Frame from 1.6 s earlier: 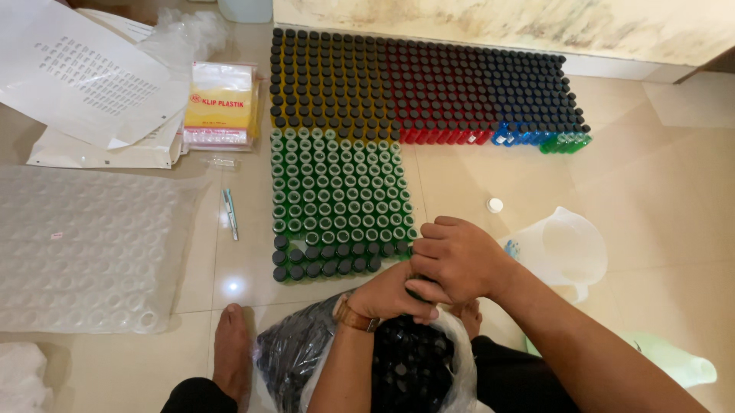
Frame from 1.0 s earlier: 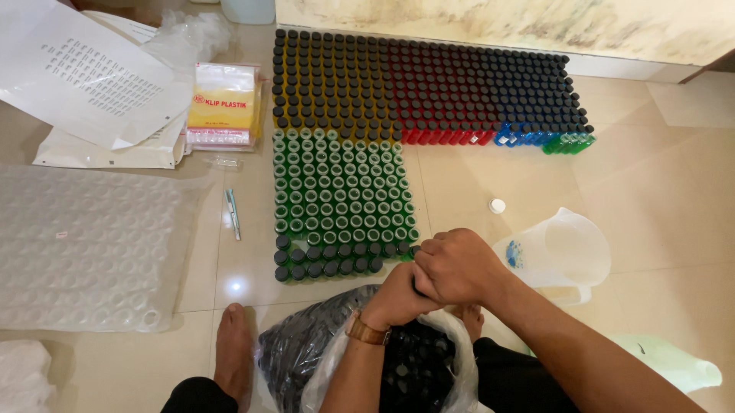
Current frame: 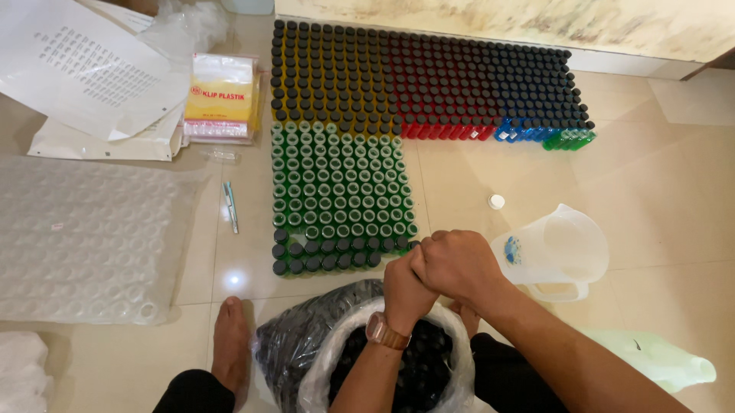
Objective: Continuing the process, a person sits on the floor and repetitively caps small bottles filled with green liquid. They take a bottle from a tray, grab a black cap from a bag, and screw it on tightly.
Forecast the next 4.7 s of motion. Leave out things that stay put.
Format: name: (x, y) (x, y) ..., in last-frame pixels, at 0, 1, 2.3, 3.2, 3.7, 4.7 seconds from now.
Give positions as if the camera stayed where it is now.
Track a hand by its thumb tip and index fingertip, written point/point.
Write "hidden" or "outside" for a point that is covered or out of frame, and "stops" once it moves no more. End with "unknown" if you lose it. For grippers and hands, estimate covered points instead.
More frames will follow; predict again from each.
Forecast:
small green bottle: hidden (402, 240) (290, 236) (291, 243) hidden hidden
black bottle cap: hidden (414, 232) (294, 230) (295, 237) hidden hidden
small green bottle: (312, 234) (312, 234) (312, 234) (312, 234) (309, 232) (318, 201)
left hand: (437, 274)/(433, 278) (417, 251)/(403, 229) (305, 241)/(293, 226) (303, 247)/(293, 234) (314, 242)/(303, 236) (328, 211)/(318, 197)
right hand: (419, 255)/(437, 264) (414, 243)/(445, 252) (419, 344)/(433, 328) (424, 358)/(434, 340) (425, 362)/(433, 342) (421, 381)/(423, 361)

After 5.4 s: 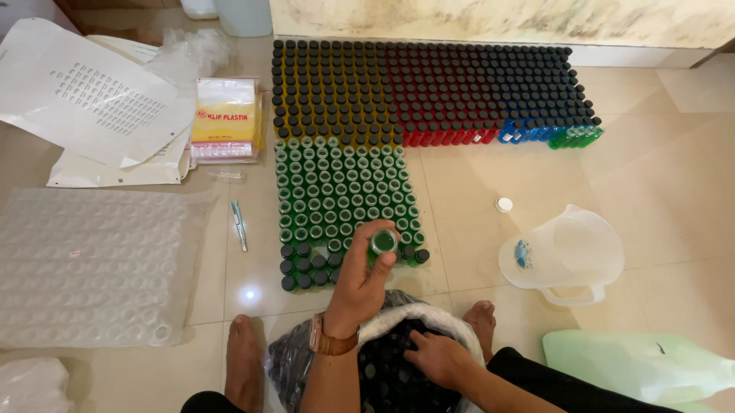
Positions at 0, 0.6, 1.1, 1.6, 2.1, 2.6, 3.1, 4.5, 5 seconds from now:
small green bottle: (380, 247) (389, 263) (426, 283) (428, 293) (437, 296) (434, 325) hidden hidden (399, 248)
black bottle cap: hidden (438, 312) (438, 278) (436, 288) (446, 291) hidden hidden hidden (406, 237)
left hand: (390, 260)/(397, 231) (418, 267)/(404, 268) (452, 292)/(448, 292) (458, 308)/(454, 301) (467, 318)/(450, 311) (466, 354)/(440, 353) (453, 314)/(431, 317) (457, 289)/(443, 286) (416, 260)/(407, 237)
right hand: (419, 371)/(412, 365) (442, 334)/(424, 314) (446, 294)/(433, 279) (442, 303)/(430, 287) (440, 309)/(452, 293) (432, 309)/(455, 309) (438, 289)/(458, 296) (443, 264)/(460, 281) (440, 263)/(468, 271)

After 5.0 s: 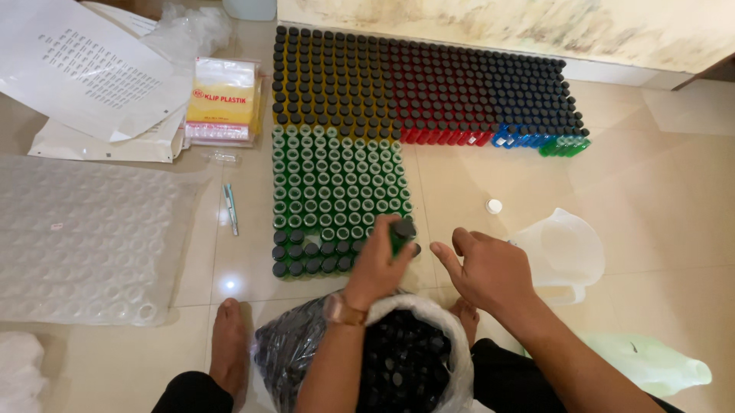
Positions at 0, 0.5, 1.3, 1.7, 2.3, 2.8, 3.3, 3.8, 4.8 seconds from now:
small green bottle: (397, 239) (311, 228) (303, 233) (305, 234) (314, 238) hidden hidden hidden hidden
black bottle cap: (404, 228) (316, 220) (306, 227) (307, 228) (316, 234) hidden hidden hidden hidden
small green bottle: (327, 235) (327, 235) (327, 235) (327, 235) (327, 235) (327, 235) (328, 235) (337, 208) (399, 252)
left hand: (413, 251)/(406, 228) (328, 237)/(316, 217) (319, 238)/(310, 223) (316, 238)/(310, 224) (319, 246)/(316, 230) (329, 247)/(317, 239) (331, 246)/(317, 243) (345, 218)/(333, 210) (410, 266)/(402, 226)
right hand: (437, 254)/(462, 264) (408, 367)/(419, 350) (416, 379)/(426, 363) (419, 381)/(427, 364) (415, 368)/(415, 350) (401, 351)/(398, 350) (434, 323)/(435, 315) (393, 348)/(390, 349) (425, 263)/(412, 225)

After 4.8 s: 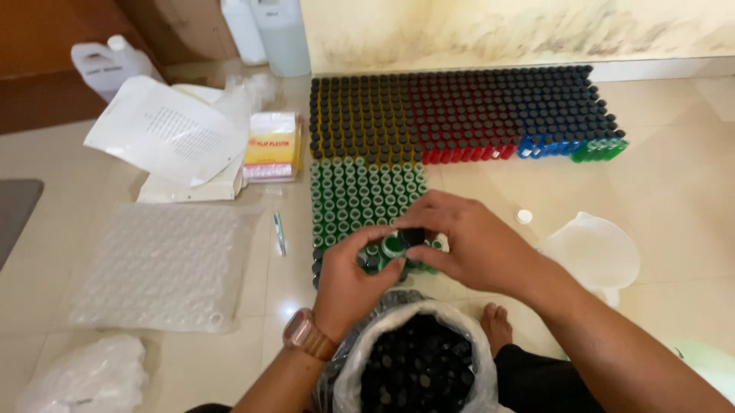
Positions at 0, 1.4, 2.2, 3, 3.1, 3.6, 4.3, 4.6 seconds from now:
small green bottle: (389, 251) (402, 253) (419, 276) (409, 284) hidden hidden hidden hidden
black bottle cap: (411, 236) (418, 240) (418, 261) hidden hidden hidden hidden hidden
left hand: (404, 264)/(396, 232) (429, 259)/(408, 236) (445, 289)/(440, 286) (441, 305)/(442, 293) (439, 298)/(436, 289) (431, 267)/(420, 272) (414, 257)/(407, 250) (418, 245)/(406, 239)
right hand: (408, 258)/(397, 229) (418, 255)/(404, 234) (427, 274)/(405, 268) (396, 275)/(419, 262) (395, 266)/(420, 260) (396, 251)/(416, 253) (392, 237)/(409, 246) (397, 227)/(415, 239)

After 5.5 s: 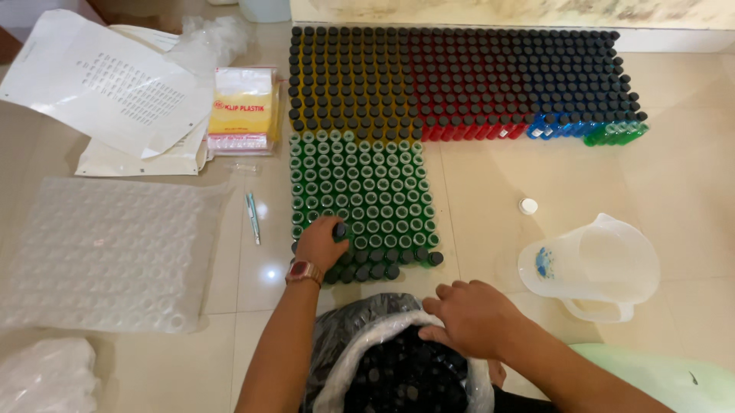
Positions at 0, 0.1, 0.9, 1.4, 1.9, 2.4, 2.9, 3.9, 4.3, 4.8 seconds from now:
small green bottle: (338, 236) (339, 236) (347, 244) hidden hidden hidden hidden hidden hidden (332, 274)
black bottle cap: (341, 231) (342, 229) (349, 239) hidden hidden hidden hidden hidden hidden (331, 269)
small green bottle: (361, 243) (361, 243) (361, 243) (361, 243) (362, 238) (361, 236) (358, 191) (379, 303) (408, 292) (399, 313)
black bottle cap: hidden hidden hidden hidden hidden hidden hidden (415, 348) (484, 269) (436, 291)
left hand: (350, 244)/(344, 224) (349, 246)/(346, 227) (351, 254)/(347, 238) (350, 254)/(342, 247) (368, 246)/(354, 242) (368, 247)/(354, 249) (376, 202)/(360, 184) (405, 305)/(399, 256) (431, 301)/(425, 254) (453, 327)/(439, 274)
right hand: (420, 337)/(433, 315) (424, 339)/(437, 318) (432, 359)/(430, 333) (431, 365)/(428, 339) (431, 374)/(429, 350) (435, 376)/(433, 356) (429, 383)/(424, 369) (430, 368)/(403, 357) (466, 313)/(488, 268) (426, 323)/(409, 285)

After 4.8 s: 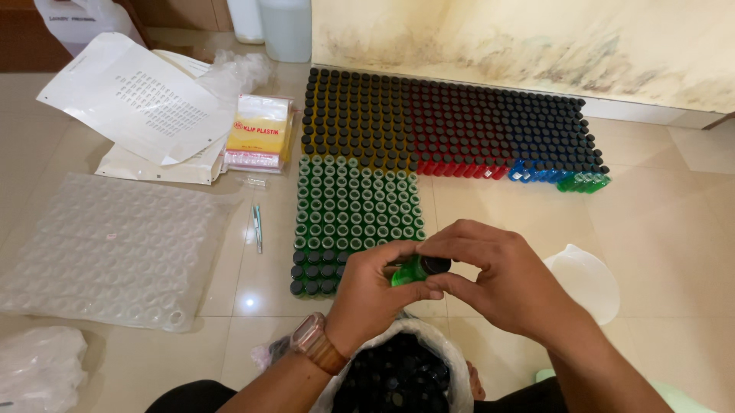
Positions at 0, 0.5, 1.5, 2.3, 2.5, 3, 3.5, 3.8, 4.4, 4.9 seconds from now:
small green bottle: (408, 273) (415, 281) (417, 289) hidden hidden hidden hidden hidden (407, 278) (367, 240)
black bottle cap: (435, 263) (438, 269) (429, 284) hidden hidden hidden hidden hidden (419, 267) (371, 232)
left hand: (446, 299)/(436, 259) (452, 303)/(444, 261) (456, 312)/(450, 293) (411, 264)/(403, 265) (426, 279)/(423, 282) (440, 323)/(432, 323) (444, 326)/(437, 326) (441, 334)/(441, 327) (430, 295)/(427, 272) (378, 256)/(377, 234)
right hand: (426, 288)/(415, 257) (429, 289)/(419, 261) (417, 306)/(430, 279) (397, 241)/(412, 253) (403, 258)/(425, 262) (410, 299)/(432, 295) (410, 261)/(425, 269) (411, 304)/(434, 296) (405, 271)/(422, 260) (433, 310)/(440, 291)

